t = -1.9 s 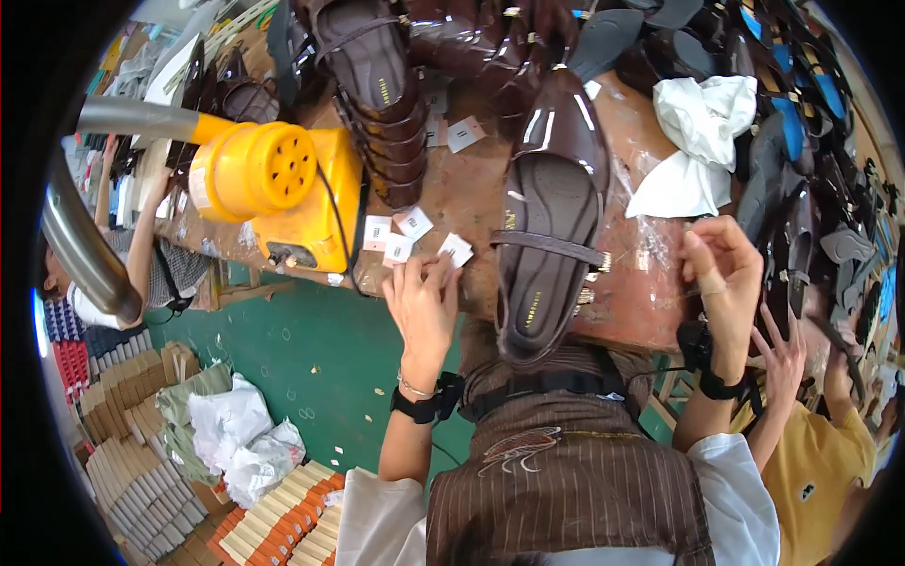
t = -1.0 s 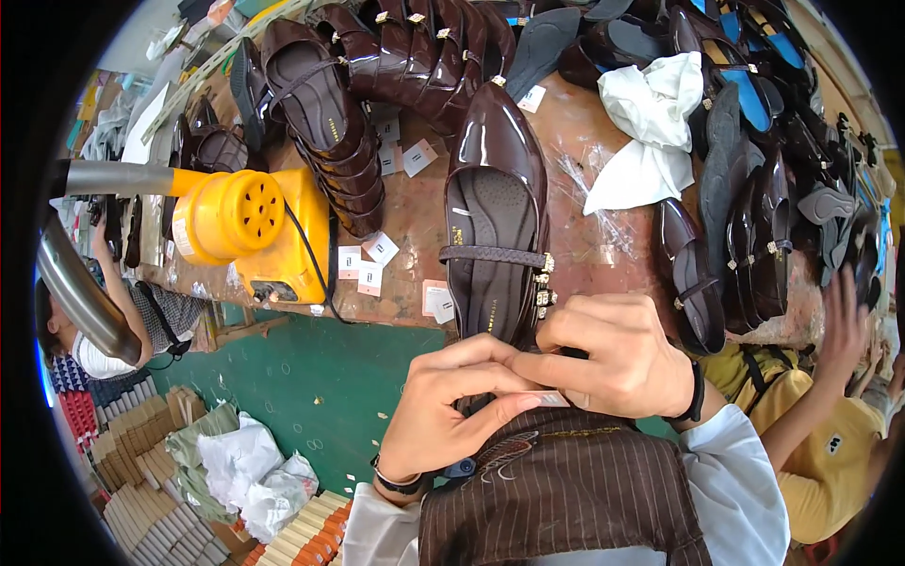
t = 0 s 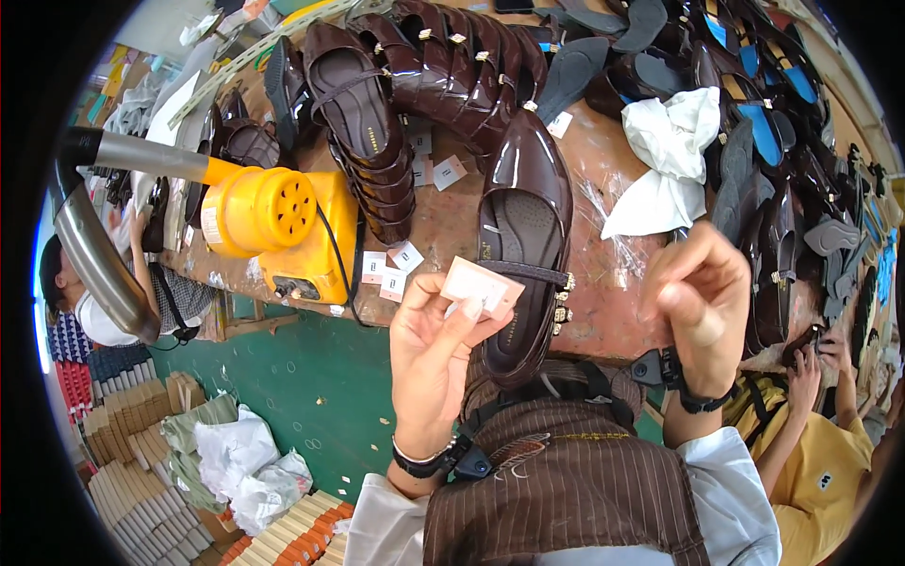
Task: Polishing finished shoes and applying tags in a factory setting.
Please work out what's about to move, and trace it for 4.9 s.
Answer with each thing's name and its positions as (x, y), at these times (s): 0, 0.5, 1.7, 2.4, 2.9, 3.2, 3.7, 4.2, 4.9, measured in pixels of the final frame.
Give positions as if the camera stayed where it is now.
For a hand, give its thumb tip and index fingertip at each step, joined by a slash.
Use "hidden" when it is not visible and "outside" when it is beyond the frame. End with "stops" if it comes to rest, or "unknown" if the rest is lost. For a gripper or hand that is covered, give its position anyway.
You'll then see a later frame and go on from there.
glossy brown strap shoe: (523, 241) (523, 241) (527, 224) (538, 231) (538, 229) (538, 234) (540, 228) (548, 216) (548, 216)
pink and white paper tag: (481, 289) (504, 301) hidden hidden hidden hidden hidden hidden (523, 279)
clear plastic tag fastener: hidden (539, 300) (498, 229) (504, 228) (508, 227) (509, 234) (513, 226) (542, 248) (494, 248)
left hand: (471, 307)/(459, 278) (497, 320)/(471, 321) (481, 246)/(492, 206) (493, 249)/(500, 206) (493, 245)/(502, 206) (497, 239)/(503, 214) (500, 233)/(501, 214) (504, 226)/(502, 230) (482, 251)/(480, 221)
right hand: (652, 286)/(663, 284) (533, 315)/(549, 316) (514, 244)/(518, 241) (529, 248)/(535, 247) (529, 240)/(531, 239) (530, 242)/(533, 243) (532, 231)/(532, 232) (575, 259)/(573, 249) (520, 247)/(524, 233)

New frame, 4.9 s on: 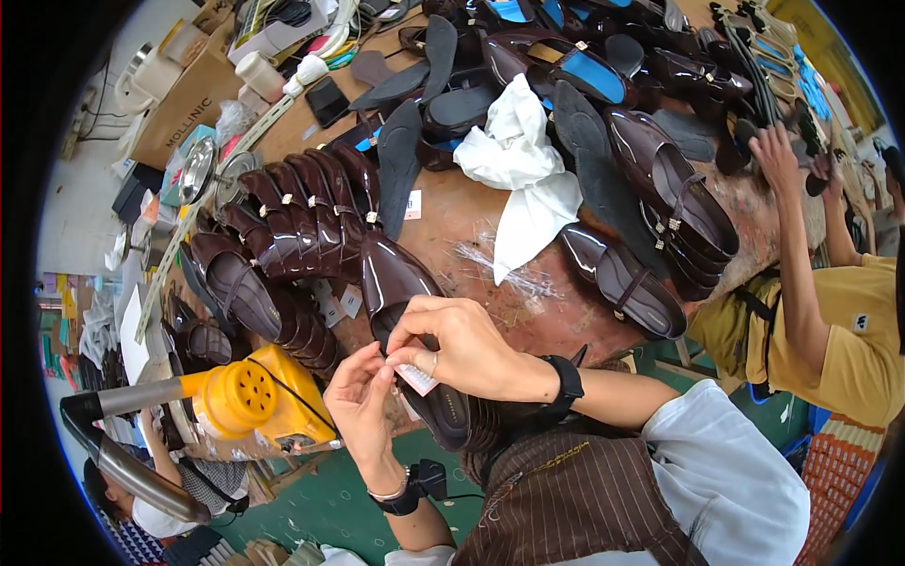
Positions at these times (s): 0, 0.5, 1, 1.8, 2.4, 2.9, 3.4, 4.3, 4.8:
glossy brown strap shoe: (403, 311) (403, 311) (403, 311) (408, 332) (217, 336) stops
pink and white paper tag: (417, 378) (424, 379) (428, 380) (427, 382) (205, 330) stops
pink and white paper tag: hidden hidden hidden hidden (414, 404) (414, 398) (401, 419) (460, 400) (498, 339)
clear plastic tag fastener: hidden hidden hidden hidden hidden hidden (407, 407) (406, 368) (406, 350)
left hand: (386, 366)/(374, 343) (394, 366)/(370, 342) (398, 366)/(373, 341) (380, 383)/(365, 369) (413, 409)/(390, 399) (413, 408)/(406, 409) (397, 434)/(381, 427) (450, 418)/(444, 406) (403, 366)/(393, 330)
right hand: (401, 356)/(400, 342) (405, 356)/(405, 345) (408, 357)/(405, 345) (461, 230)/(463, 229) (492, 158)/(491, 154) (517, 202)/(511, 193) (416, 415)/(417, 406) (459, 361)/(458, 364) (422, 362)/(426, 361)

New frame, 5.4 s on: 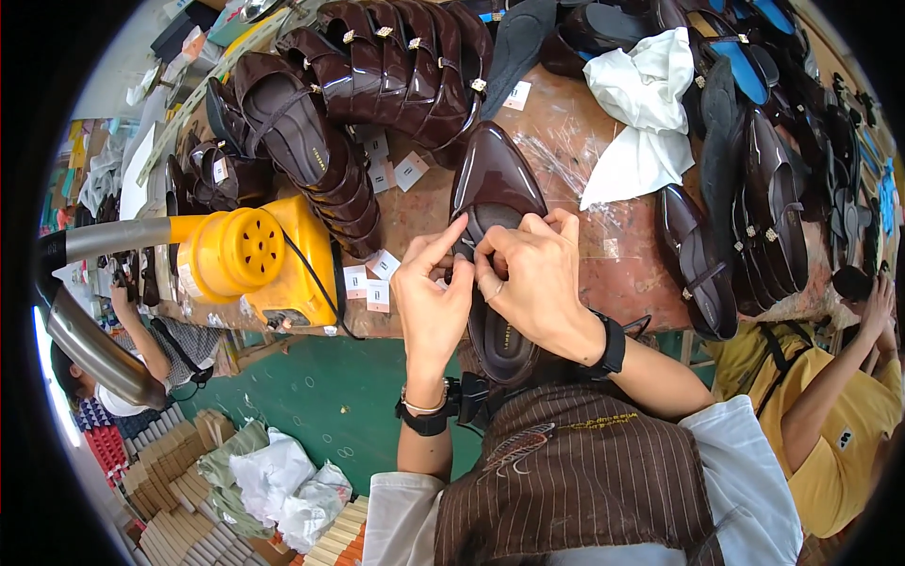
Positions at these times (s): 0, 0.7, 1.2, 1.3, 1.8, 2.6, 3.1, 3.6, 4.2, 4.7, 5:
glossy brown strap shoe: (499, 243) (497, 246) (507, 245) (507, 245) (507, 245) (507, 245) (507, 245) (507, 245) (164, 140) (199, 119) (199, 119)
pink and white paper tag: hidden hidden hidden hidden hidden (496, 281) (501, 281) (494, 256) hidden hidden hidden
clear plastic tag fastener: (468, 243) (470, 235) (503, 255) (501, 246) (521, 268) (466, 258) (468, 260) hidden hidden hidden hidden
left hand: (458, 263)/(462, 216) (456, 241)/(456, 229) (473, 251)/(475, 239) (476, 250)/(480, 242) (466, 244)/(468, 240) (467, 267)/(460, 230) (475, 269)/(451, 217) (456, 268)/(401, 228) (118, 240)/(121, 224) (447, 299)/(428, 288) (442, 292)/(428, 286)
right hand: (488, 258)/(495, 260) (487, 243)/(490, 246) (532, 268)/(523, 256) (535, 262)/(520, 250) (578, 281)/(566, 271) (484, 258)/(482, 245) (481, 262)/(482, 250) (570, 174)/(567, 167) (606, 133)/(609, 132) (668, 113)/(654, 85) (681, 127)/(678, 119)

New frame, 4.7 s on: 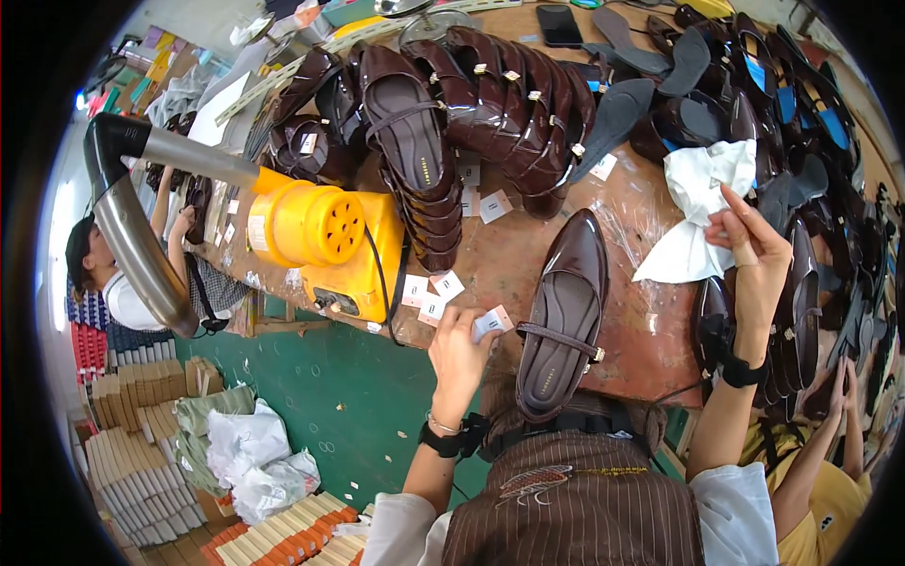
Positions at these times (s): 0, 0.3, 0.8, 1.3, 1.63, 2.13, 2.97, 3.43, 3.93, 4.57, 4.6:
pink and white paper tag: (491, 324) (490, 325) (517, 323) (539, 332) (563, 329) (619, 352) hidden hidden hidden hidden hidden
clear plastic tag fastener: hidden hidden (549, 322) (552, 329) (565, 335) (659, 312) (552, 293) (549, 291) (543, 303) stops
left hand: (494, 331)/(480, 316) (491, 323)/(479, 314) (504, 330)/(494, 318) (526, 347)/(516, 333) (540, 352)/(545, 334) (563, 332)/(570, 315) (527, 301)/(524, 282) (528, 294)/(526, 286) (522, 319)/(521, 308) (524, 307)/(518, 292) (524, 307)/(517, 293)
right hand: (728, 214)/(722, 188) (735, 227)/(734, 221) (567, 332)/(573, 329) (565, 339)/(573, 336) (574, 335)/(575, 323) (668, 303)/(656, 300) (566, 306)/(564, 306) (564, 304)/(562, 304) (562, 317)/(564, 316) (560, 307)/(561, 307) (560, 307)/(561, 306)

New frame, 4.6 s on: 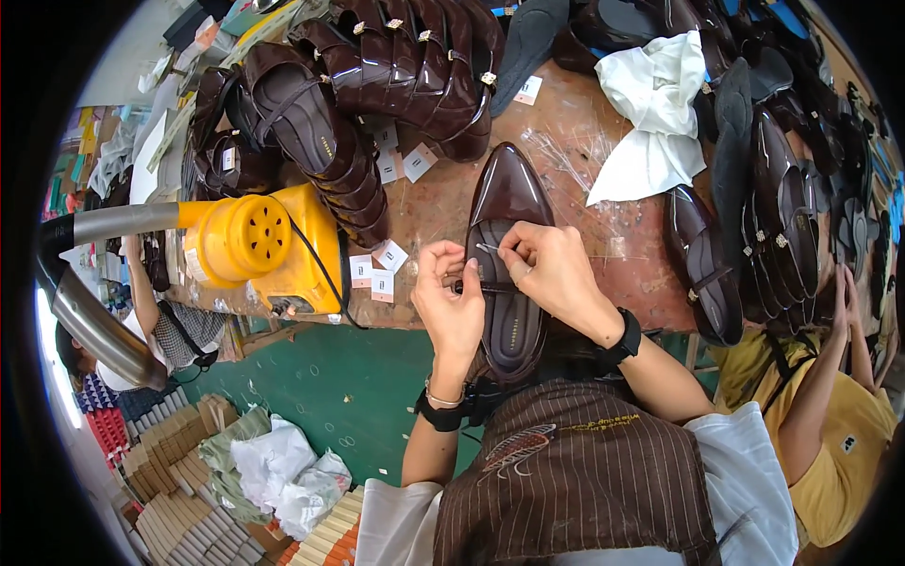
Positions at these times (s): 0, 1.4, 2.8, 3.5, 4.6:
glossy brown strap shoe: (508, 263) (508, 263) (508, 263) (407, 192) hidden
pink and white paper tag: hidden hidden (518, 286) (405, 224) hidden
left hand: (470, 261)/(458, 248) (460, 251)/(460, 252) (482, 263)/(468, 241) (357, 249)/(338, 229) (428, 298)/(417, 291)
right hand: (508, 253)/(510, 251) (534, 261)/(531, 251) (488, 265)/(491, 258) (576, 116)/(584, 117) (532, 265)/(521, 261)

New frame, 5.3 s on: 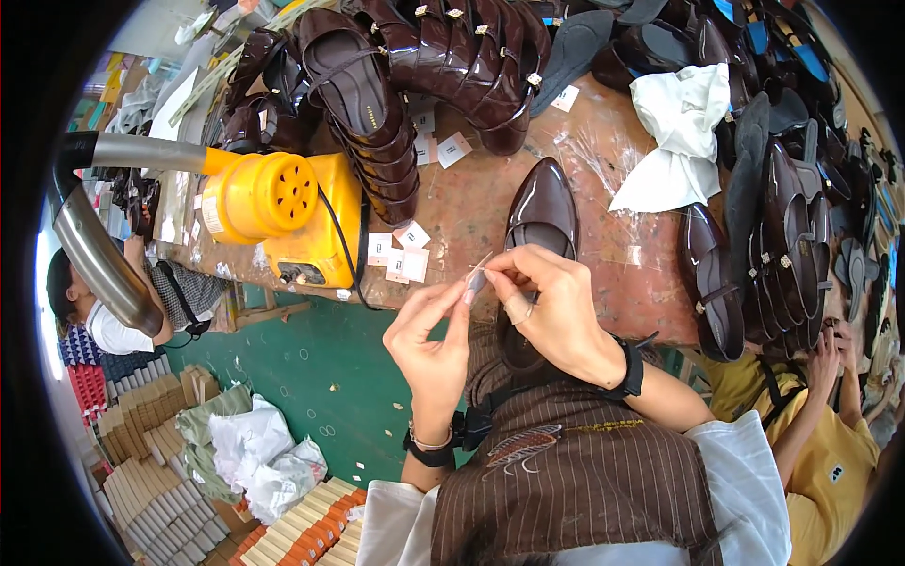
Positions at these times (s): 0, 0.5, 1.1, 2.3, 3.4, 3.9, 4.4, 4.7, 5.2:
pink and white paper tag: (477, 277) (545, 297) hidden hidden hidden hidden hidden hidden (592, 291)
clear plastic tag fastener: (481, 267) (553, 294) (509, 258) (514, 258) (518, 259) (514, 257) (511, 254) (514, 249) (539, 263)
left hand: (466, 296)/(462, 276) (531, 325)/(541, 309) (498, 267)/(504, 233) (502, 261)/(508, 235) (503, 261)/(509, 237) (502, 260)/(508, 236) (501, 257)/(507, 236) (503, 256)/(504, 245) (503, 259)/(503, 251)
right hand: (496, 279)/(497, 266) (564, 282)/(557, 284) (525, 266)/(530, 267) (528, 267)/(532, 268) (532, 268)/(535, 270) (530, 268)/(534, 269) (525, 259)/(529, 261) (526, 254)/(530, 255) (573, 269)/(565, 269)

